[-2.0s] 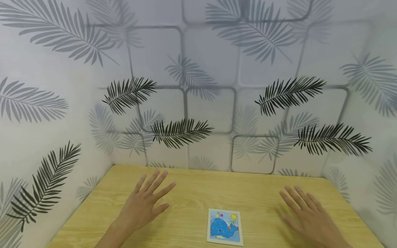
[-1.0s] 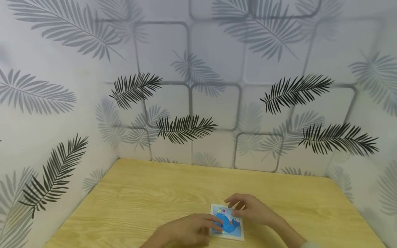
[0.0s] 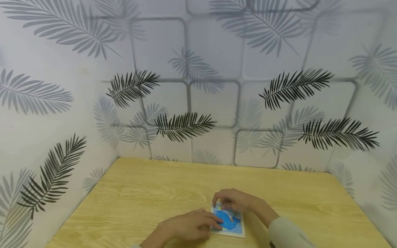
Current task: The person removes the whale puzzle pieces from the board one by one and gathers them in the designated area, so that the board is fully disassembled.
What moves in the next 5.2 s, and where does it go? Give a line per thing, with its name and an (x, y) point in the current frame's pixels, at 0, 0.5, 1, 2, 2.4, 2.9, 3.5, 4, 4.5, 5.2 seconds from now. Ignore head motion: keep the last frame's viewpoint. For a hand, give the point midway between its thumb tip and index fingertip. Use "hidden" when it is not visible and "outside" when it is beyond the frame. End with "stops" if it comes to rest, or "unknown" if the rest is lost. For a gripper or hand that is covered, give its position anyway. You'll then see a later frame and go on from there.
light blue corner puzzle piece: (217, 208) (218, 207) (219, 207) (219, 207) (218, 207) (218, 205) (237, 197) (261, 203) (265, 208) (268, 210)
right hand: (217, 200) (218, 201) (217, 200) (218, 201) (215, 200) (217, 196) (233, 189) (256, 194) (259, 199) (253, 192)

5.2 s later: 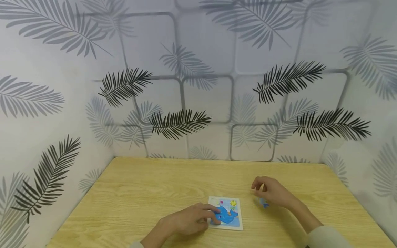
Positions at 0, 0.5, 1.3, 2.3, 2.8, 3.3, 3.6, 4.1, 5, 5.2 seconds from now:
puzzle piece with purple spot: (223, 203) (223, 203) (224, 203) (228, 197) (250, 195) (280, 202) stops
right hand: (249, 186) (225, 192) (222, 198) (228, 188) (248, 187) (273, 193) (273, 196) (257, 188) (229, 197) (229, 196)

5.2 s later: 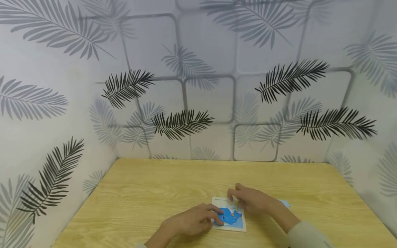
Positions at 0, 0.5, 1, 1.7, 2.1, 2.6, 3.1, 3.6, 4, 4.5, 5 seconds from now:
puzzle piece with yellow sun: (236, 203) (237, 204) (249, 198) (284, 201) (305, 205) stops
right hand: (233, 196) (235, 195) (245, 188) (275, 190) (293, 194) (292, 196) (291, 196) (289, 191) (254, 186) (225, 199) (217, 203)

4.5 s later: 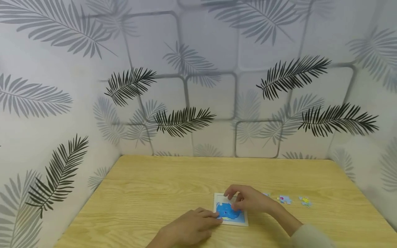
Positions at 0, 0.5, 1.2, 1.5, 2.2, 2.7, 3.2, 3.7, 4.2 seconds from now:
blue whale head puzzle piece: (221, 208) (220, 207) (223, 204) (231, 200) (265, 207) (269, 211) stops
right hand: (226, 195) (219, 199) (221, 193) (229, 190) (259, 197) (263, 202) (250, 193) (231, 197) (226, 202)

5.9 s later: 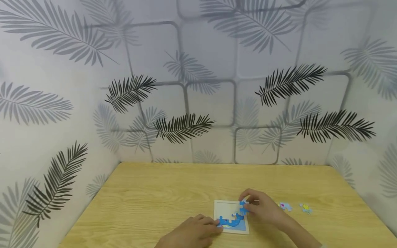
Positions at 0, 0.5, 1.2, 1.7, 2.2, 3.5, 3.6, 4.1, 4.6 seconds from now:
blue whale body puzzle piece: (243, 208) (277, 207) (290, 221) stops
whale tail puzzle piece: (238, 216) (238, 216) (238, 216) (238, 216) (238, 216) (238, 216) (237, 215) (258, 208) (299, 219)
right hand: (239, 196) (270, 196) (282, 210) (256, 206) (237, 208) (234, 211) (234, 210) (253, 202) (292, 210)

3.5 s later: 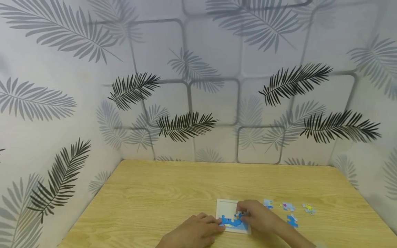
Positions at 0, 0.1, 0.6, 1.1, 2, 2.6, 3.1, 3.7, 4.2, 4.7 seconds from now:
whale tail puzzle piece: (240, 216) (240, 214) (261, 207) (302, 219) (311, 224) stops
right hand: (236, 211) (237, 209) (255, 201) (294, 210) (302, 213) (275, 200) (237, 207) (221, 212) stops

